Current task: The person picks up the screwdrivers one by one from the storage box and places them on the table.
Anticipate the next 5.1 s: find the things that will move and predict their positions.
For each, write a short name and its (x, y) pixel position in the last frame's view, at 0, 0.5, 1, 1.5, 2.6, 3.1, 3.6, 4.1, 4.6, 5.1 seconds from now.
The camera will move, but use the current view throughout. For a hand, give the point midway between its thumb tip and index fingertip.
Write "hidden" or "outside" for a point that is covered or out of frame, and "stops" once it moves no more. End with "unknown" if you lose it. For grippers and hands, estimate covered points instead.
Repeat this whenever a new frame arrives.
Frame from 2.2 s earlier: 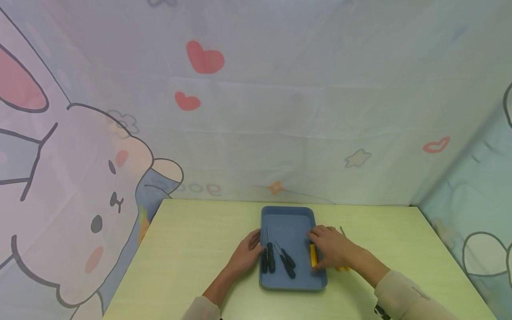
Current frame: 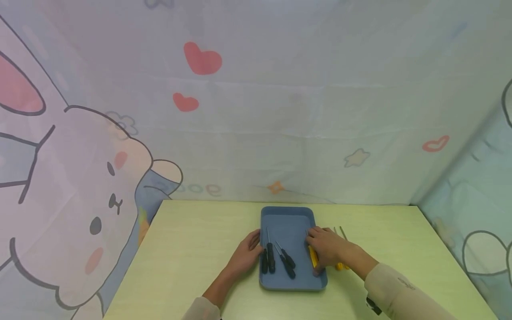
yellow-handled screwdriver: (313, 252) (313, 253) (314, 249) (317, 247) (319, 245) (321, 244) (325, 246) (330, 246) (334, 246) (341, 248)
right hand: (306, 253) (305, 252) (306, 247) (308, 245) (310, 242) (313, 241) (316, 242) (322, 243) (326, 243) (331, 246)

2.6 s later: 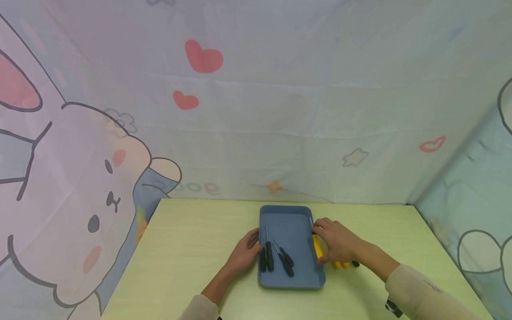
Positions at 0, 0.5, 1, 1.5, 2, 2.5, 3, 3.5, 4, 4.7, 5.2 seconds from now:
yellow-handled screwdriver: (318, 244) (320, 243) (324, 244) (328, 245) (332, 245) (339, 246) (345, 246) (349, 245) (352, 244) (356, 246) (357, 248)
right hand: (309, 240) (311, 240) (314, 240) (320, 242) (324, 242) (329, 244) (335, 244) (338, 243) (341, 242) (346, 244) (348, 248)

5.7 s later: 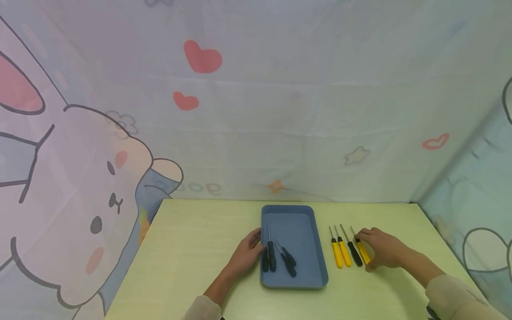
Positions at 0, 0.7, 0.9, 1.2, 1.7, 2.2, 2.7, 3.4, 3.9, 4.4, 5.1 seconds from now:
right hand: (352, 249) (351, 249) (352, 249) (352, 248) (353, 248) (347, 242) (341, 239) (330, 234) (323, 231) (317, 224) (312, 217)

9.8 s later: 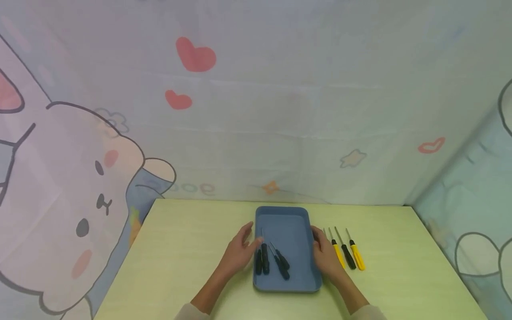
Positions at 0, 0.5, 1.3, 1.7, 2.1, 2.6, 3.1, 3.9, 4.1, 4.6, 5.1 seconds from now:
left hand: (255, 225) (258, 225) (267, 232) (269, 237) (271, 240) (273, 244) (275, 245) (265, 246) (264, 249) (260, 252) (260, 253)

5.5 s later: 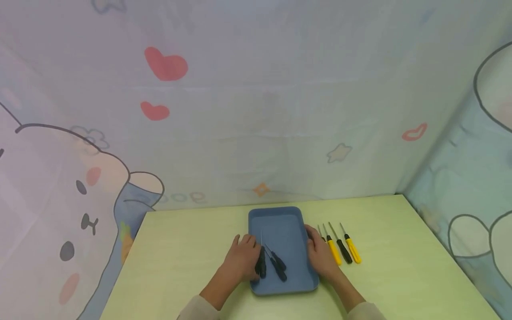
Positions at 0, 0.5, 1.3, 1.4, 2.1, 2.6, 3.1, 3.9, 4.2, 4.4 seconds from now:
small black screwdriver: (258, 264) (259, 261) (258, 261) (258, 260) (259, 260) (256, 253) (254, 249) (245, 246) (242, 246) (239, 247)
left hand: (257, 255) (259, 256) (260, 256) (259, 256) (260, 254) (258, 249) (256, 246) (248, 243) (244, 244) (242, 245)

